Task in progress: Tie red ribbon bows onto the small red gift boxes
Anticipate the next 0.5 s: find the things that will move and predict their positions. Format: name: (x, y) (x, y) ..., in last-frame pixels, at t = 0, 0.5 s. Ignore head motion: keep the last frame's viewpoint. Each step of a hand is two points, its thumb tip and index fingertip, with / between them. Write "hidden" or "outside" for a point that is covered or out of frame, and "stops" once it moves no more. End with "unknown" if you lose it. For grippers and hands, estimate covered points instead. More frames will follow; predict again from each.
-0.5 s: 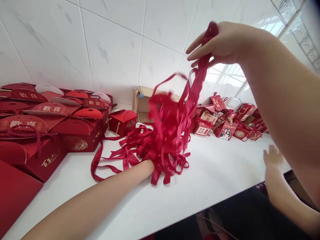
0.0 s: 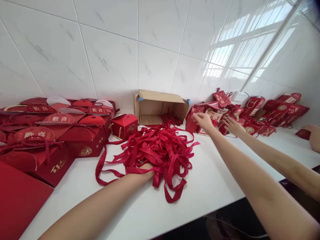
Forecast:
right hand: (191, 113)/(192, 118) (198, 128)/(195, 133)

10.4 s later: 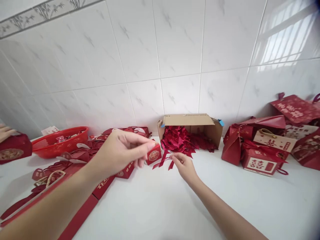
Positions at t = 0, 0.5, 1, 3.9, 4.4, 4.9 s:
small gold split pin: (153, 140) (164, 186) (167, 180) hidden hidden (126, 198)
red strap with flower-shaped end: hidden hidden hidden (207, 202) outside (171, 194)
left hand: (155, 144)/(155, 151) (162, 189)/(170, 187) (169, 191)/(175, 178) unknown
right hand: (175, 157)/(171, 158) (174, 202)/(167, 188) (175, 182)/(167, 182) (220, 224)/(217, 214) outside (186, 187)/(184, 175)

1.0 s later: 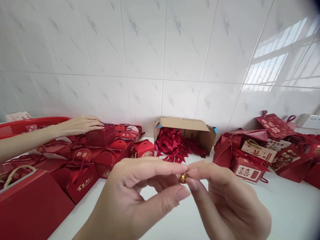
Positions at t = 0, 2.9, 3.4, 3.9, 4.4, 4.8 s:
small gold split pin: (183, 178) hidden hidden (138, 197) (157, 179) (153, 172)
red strap with flower-shaped end: hidden (200, 209) outside (177, 196) (159, 166) (154, 166)
right hand: (188, 182)/(189, 178) (213, 233)/(210, 223) outside (195, 188)/(193, 176) (173, 172)/(170, 161) (164, 182)/(155, 174)

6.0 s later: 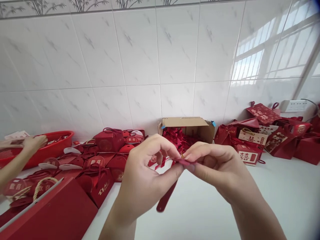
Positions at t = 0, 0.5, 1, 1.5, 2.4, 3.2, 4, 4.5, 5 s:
small gold split pin: (184, 152) (185, 151) hidden hidden hidden hidden hidden (212, 178) (205, 182)
red strap with flower-shaped end: (178, 175) (183, 166) (195, 189) (199, 191) (209, 199) (207, 194) (211, 198) (220, 193) (210, 197)
large plain red gift box: (55, 215) (55, 215) (55, 215) (55, 215) (55, 215) (55, 215) (55, 215) (121, 177) (145, 163)
left hand: (183, 159)/(179, 160) (174, 161)/(182, 146) (185, 167)/(193, 182) (186, 170)/(197, 184) (192, 178)/(202, 184) (189, 177)/(199, 181) (171, 157)/(176, 160) unknown
right hand: (187, 165)/(188, 163) (191, 154)/(190, 157) (201, 175)/(199, 190) (204, 178)/(206, 191) (213, 187)/(219, 205) (207, 183)/(211, 192) (216, 187)/(221, 201) (226, 177)/(226, 194) (213, 182)/(219, 197)

